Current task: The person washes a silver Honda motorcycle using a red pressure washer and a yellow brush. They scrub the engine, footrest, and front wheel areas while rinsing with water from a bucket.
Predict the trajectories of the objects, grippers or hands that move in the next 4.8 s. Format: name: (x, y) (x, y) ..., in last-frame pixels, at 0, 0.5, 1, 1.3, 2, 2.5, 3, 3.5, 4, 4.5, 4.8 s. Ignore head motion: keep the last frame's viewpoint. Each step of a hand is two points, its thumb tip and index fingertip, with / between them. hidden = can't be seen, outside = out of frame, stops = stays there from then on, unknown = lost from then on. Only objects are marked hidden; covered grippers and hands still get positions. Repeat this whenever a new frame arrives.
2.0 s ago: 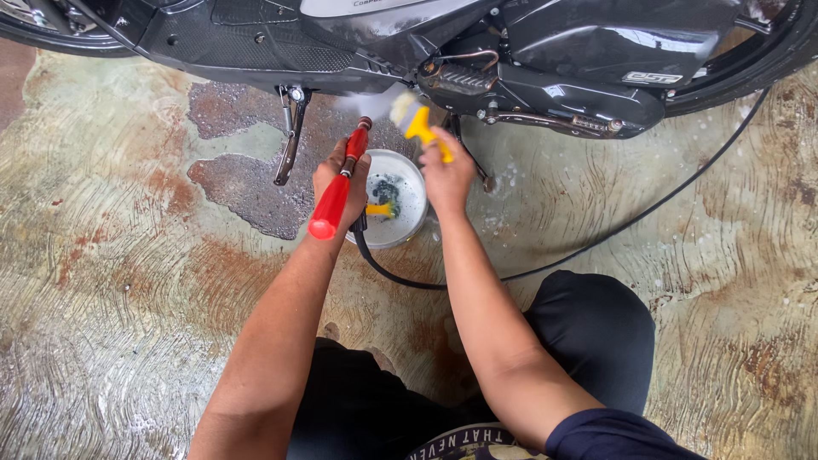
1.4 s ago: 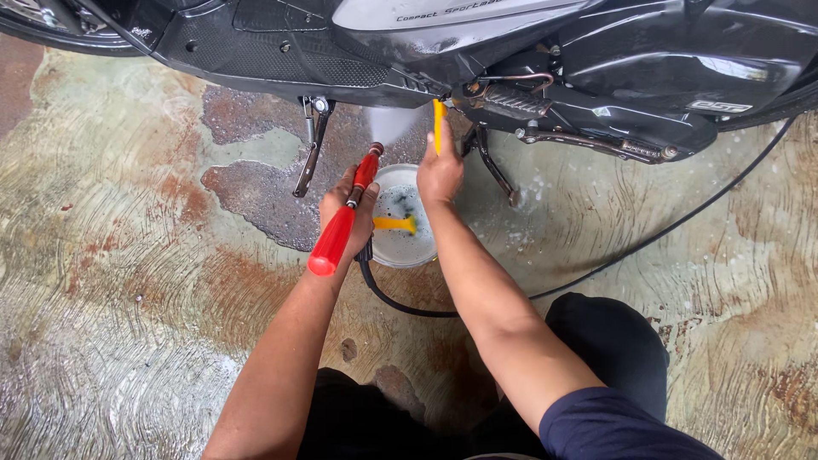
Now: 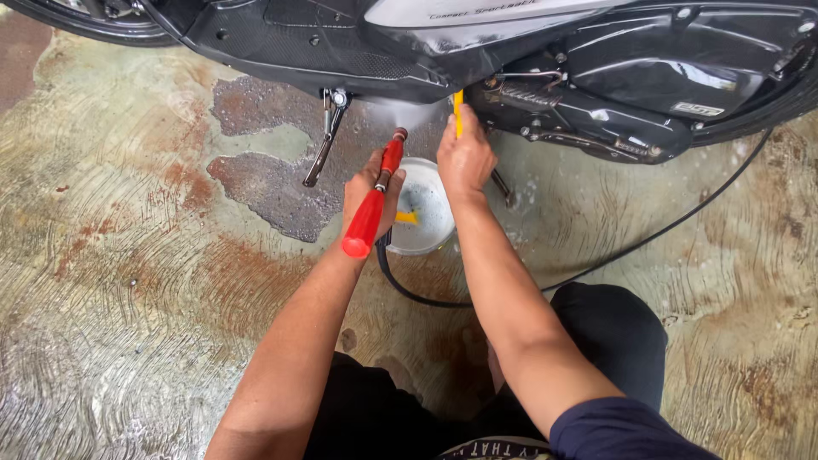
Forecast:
red pressure washer spray gun: (381, 185) (377, 183) (376, 175) (380, 185) (386, 181) (397, 182) (405, 177) (404, 180) (433, 203) (434, 202) (429, 206)
yellow-handled brush: (459, 110) (461, 105) (466, 98) (463, 113) (457, 120) (495, 136) (485, 128) (466, 172) (454, 201) stops
left hand: (399, 171)/(381, 146) (399, 168)/(379, 143) (397, 166)/(386, 145) (404, 166)/(382, 136) (409, 167)/(392, 140) (421, 170)/(409, 146) (428, 168)/(411, 137) (424, 174)/(410, 145) (458, 200)/(451, 157) (450, 204)/(448, 164) (450, 210)/(451, 190)
right hand: (447, 110)/(460, 96) (455, 111)/(465, 99) (460, 122)/(471, 104) (467, 125)/(473, 114) (469, 144)/(472, 135) (511, 159)/(517, 150) (492, 165)/(500, 152) (490, 171)/(490, 175) (458, 188)/(460, 193) (450, 194)/(454, 188) (442, 200)/(447, 201)

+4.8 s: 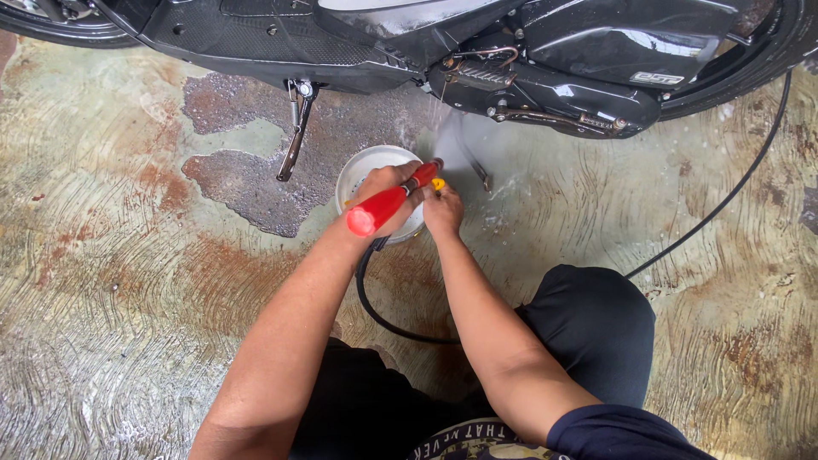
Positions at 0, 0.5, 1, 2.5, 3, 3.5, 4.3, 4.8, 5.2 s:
red pressure washer spray gun: (405, 189) (401, 188) (412, 200) (418, 217) (439, 241) (434, 235) (426, 219) (413, 214) (259, 190)
yellow-handled brush: (437, 185) (435, 188) hidden hidden (422, 191) (421, 192) hidden hidden (395, 204)
yellow-handled brush: (353, 196) (353, 196) (353, 196) (353, 196) (353, 196) (353, 196) (353, 196) (331, 200) (319, 203)
small white plastic bucket: (383, 194) (383, 194) (383, 194) (383, 194) (383, 194) (383, 194) (383, 194) (383, 194) (345, 200)
left hand: (427, 192)/(427, 171) (427, 188)/(426, 154) (442, 209)/(448, 166) (455, 216)/(454, 145) (481, 256)/(487, 174) (477, 248)/(475, 165) (465, 209)/(460, 153) (451, 195)/(440, 140) (301, 170)/(299, 147)
right hand: (425, 184)/(431, 185) (426, 187)/(433, 183) (421, 190)/(429, 188) (432, 186)/(418, 192) (441, 202)/(424, 200) (444, 203)/(428, 195) (463, 196)/(443, 184) (434, 189)/(434, 184) (397, 200)/(405, 195)

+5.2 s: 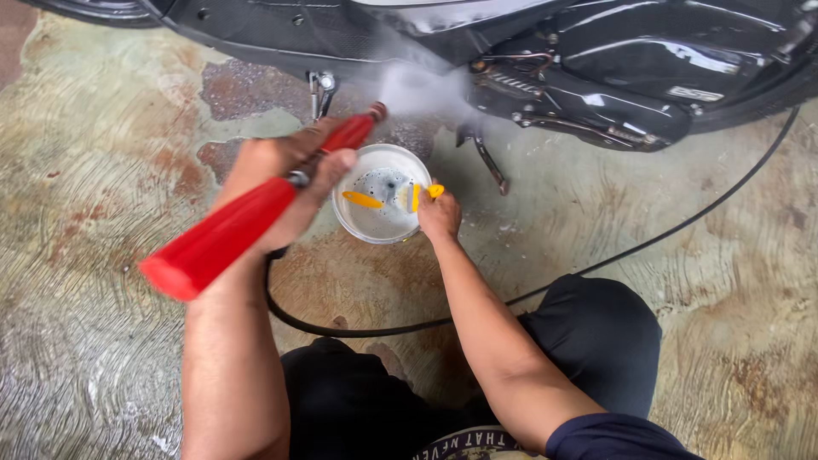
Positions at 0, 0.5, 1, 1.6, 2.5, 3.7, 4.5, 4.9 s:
red pressure washer spray gun: (297, 179) (168, 215) (61, 265) (124, 287) (224, 237) (215, 216) (188, 202) (193, 204)
yellow-handled brush: (419, 195) (352, 216) (300, 207) (296, 156) (387, 56) (317, 71) (236, 15) (302, 49)
yellow-handled brush: (363, 199) (260, 231) (192, 225) (138, 237) outside stops
small white plastic bucket: (382, 194) (284, 227) (228, 218) (180, 242) stops
left hand: (344, 161)/(341, 135) (209, 181)/(186, 149) (102, 213)/(64, 184) (134, 236)/(89, 205) (234, 201)/(199, 170) (221, 184)/(183, 163) (198, 172)/(171, 150) (202, 175)/(179, 159)
right hand: (423, 192)/(430, 187) (356, 214)/(362, 200) (300, 203)/(313, 183) (315, 144)/(311, 145) (374, 74)/(372, 43) (333, 70)/(333, 64) (254, 23)/(256, 18) (318, 29)/(322, 26)

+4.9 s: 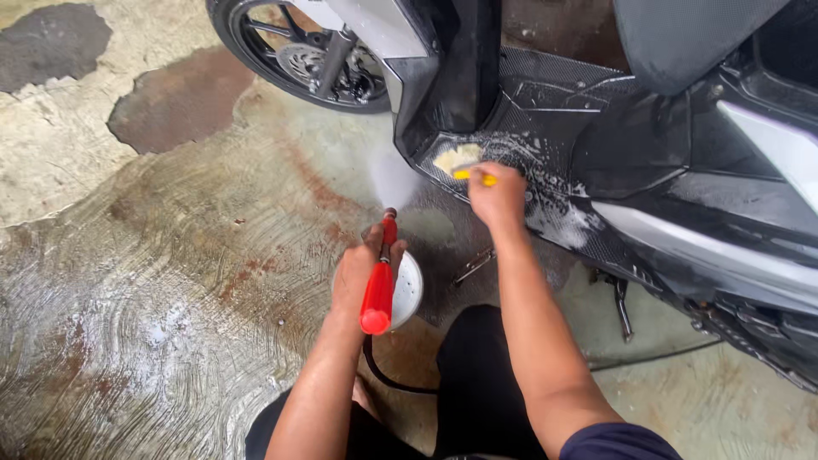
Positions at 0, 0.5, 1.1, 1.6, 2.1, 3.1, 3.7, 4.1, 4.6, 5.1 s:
red pressure washer spray gun: (383, 258) (391, 261) (383, 252) (390, 262) (388, 260) (414, 261) (406, 268) (393, 267) (382, 271) (371, 254)
yellow-handled brush: (467, 170) (534, 182) (471, 230) (480, 231) (452, 190) (527, 284) (531, 263) (505, 250) (502, 267) (434, 201)
left hand: (401, 242)/(382, 225) (408, 246)/(391, 223) (401, 239)/(381, 218) (406, 243)/(384, 222) (404, 241)/(386, 222) (434, 252)/(418, 246) (429, 257)/(409, 241) (416, 254)/(396, 243) (408, 263)/(398, 243) (393, 247)/(381, 239)
right hand: (485, 163)/(486, 160) (526, 188)/(523, 184) (467, 269)/(464, 254) (473, 252)/(466, 237) (463, 213)/(466, 208) (532, 319)/(534, 313) (533, 291)/(531, 282) (514, 286)/(511, 276) (502, 288)/(503, 278) (437, 214)/(442, 199)

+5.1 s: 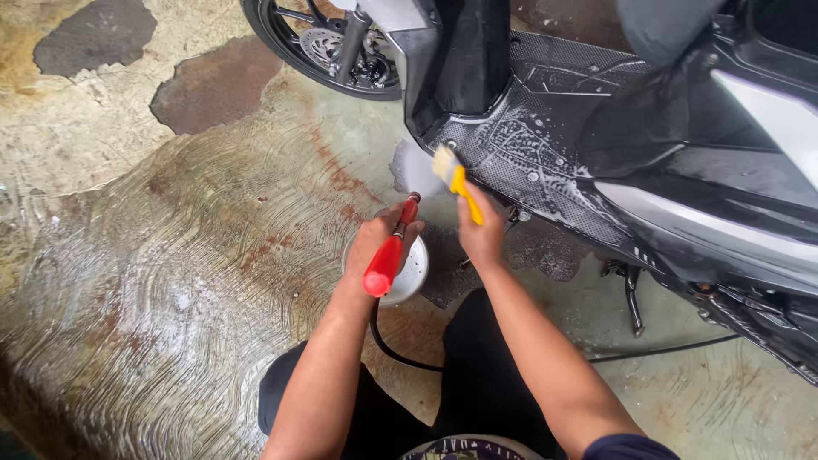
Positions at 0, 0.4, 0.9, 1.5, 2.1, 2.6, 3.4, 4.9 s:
red pressure washer spray gun: (397, 233) (337, 218) (300, 156) (293, 134) (275, 151) (259, 156) (265, 138) (287, 94)
yellow-handled brush: (459, 183) (440, 154) (461, 136) (451, 139) (410, 227) (422, 244) (373, 186) (301, 140)
yellow-handled brush: (376, 264) (376, 264) (376, 264) (376, 264) (376, 264) (385, 243) (346, 157) (303, 110)
small white plastic bucket: (386, 263) (386, 263) (386, 263) (386, 263) (386, 263) (401, 259) (348, 168) (319, 142)
left hand: (419, 227)/(407, 219) (367, 218)/(364, 194) (330, 168)/(331, 128) (318, 142)/(320, 98) (312, 138)/(293, 96) (298, 135)/(269, 90) (284, 126)/(268, 95) (291, 90)/(306, 74)
right hand: (461, 196)/(467, 181) (470, 168)/(476, 156) (471, 159)/(479, 146) (463, 162)/(473, 151) (437, 217)/(435, 219) (424, 245)/(433, 229) (389, 196)/(399, 196) (302, 190)/(291, 222)

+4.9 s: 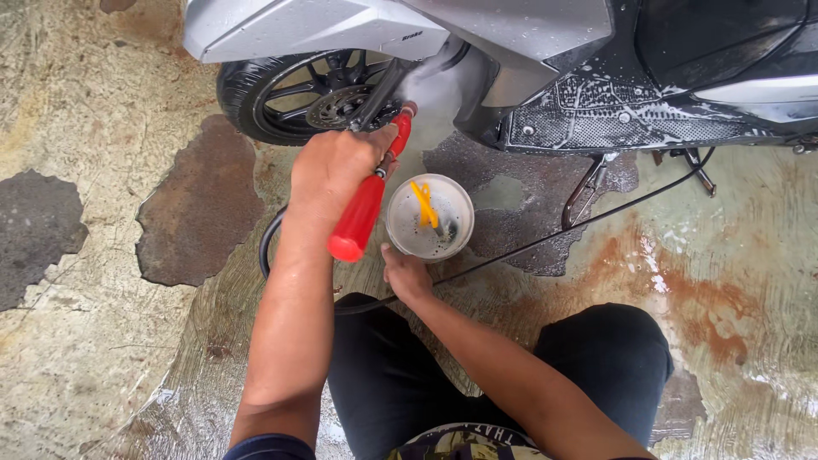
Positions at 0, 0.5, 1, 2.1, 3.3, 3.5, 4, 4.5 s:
red pressure washer spray gun: (382, 170) (395, 196) (348, 186) (344, 169) (346, 154) (340, 151) (353, 161) (351, 157)
yellow-handled brush: (432, 213) (432, 213) (434, 171) (443, 23) (421, 116) (419, 111) (418, 119) (429, 105)
left hand: (385, 164)/(390, 139) (383, 197)/(398, 152) (359, 183)/(353, 155) (360, 166)/(348, 141) (364, 152)/(348, 125) (360, 151)/(345, 125) (371, 158)/(355, 134) (368, 157)/(350, 130)
right hand: (385, 246)/(390, 281) (381, 255)/(379, 245) (419, 199)/(428, 173) (454, 127)/(456, 115) (419, 135)/(417, 126) (417, 137)/(416, 129) (412, 145)/(410, 134) (426, 131)/(428, 128)

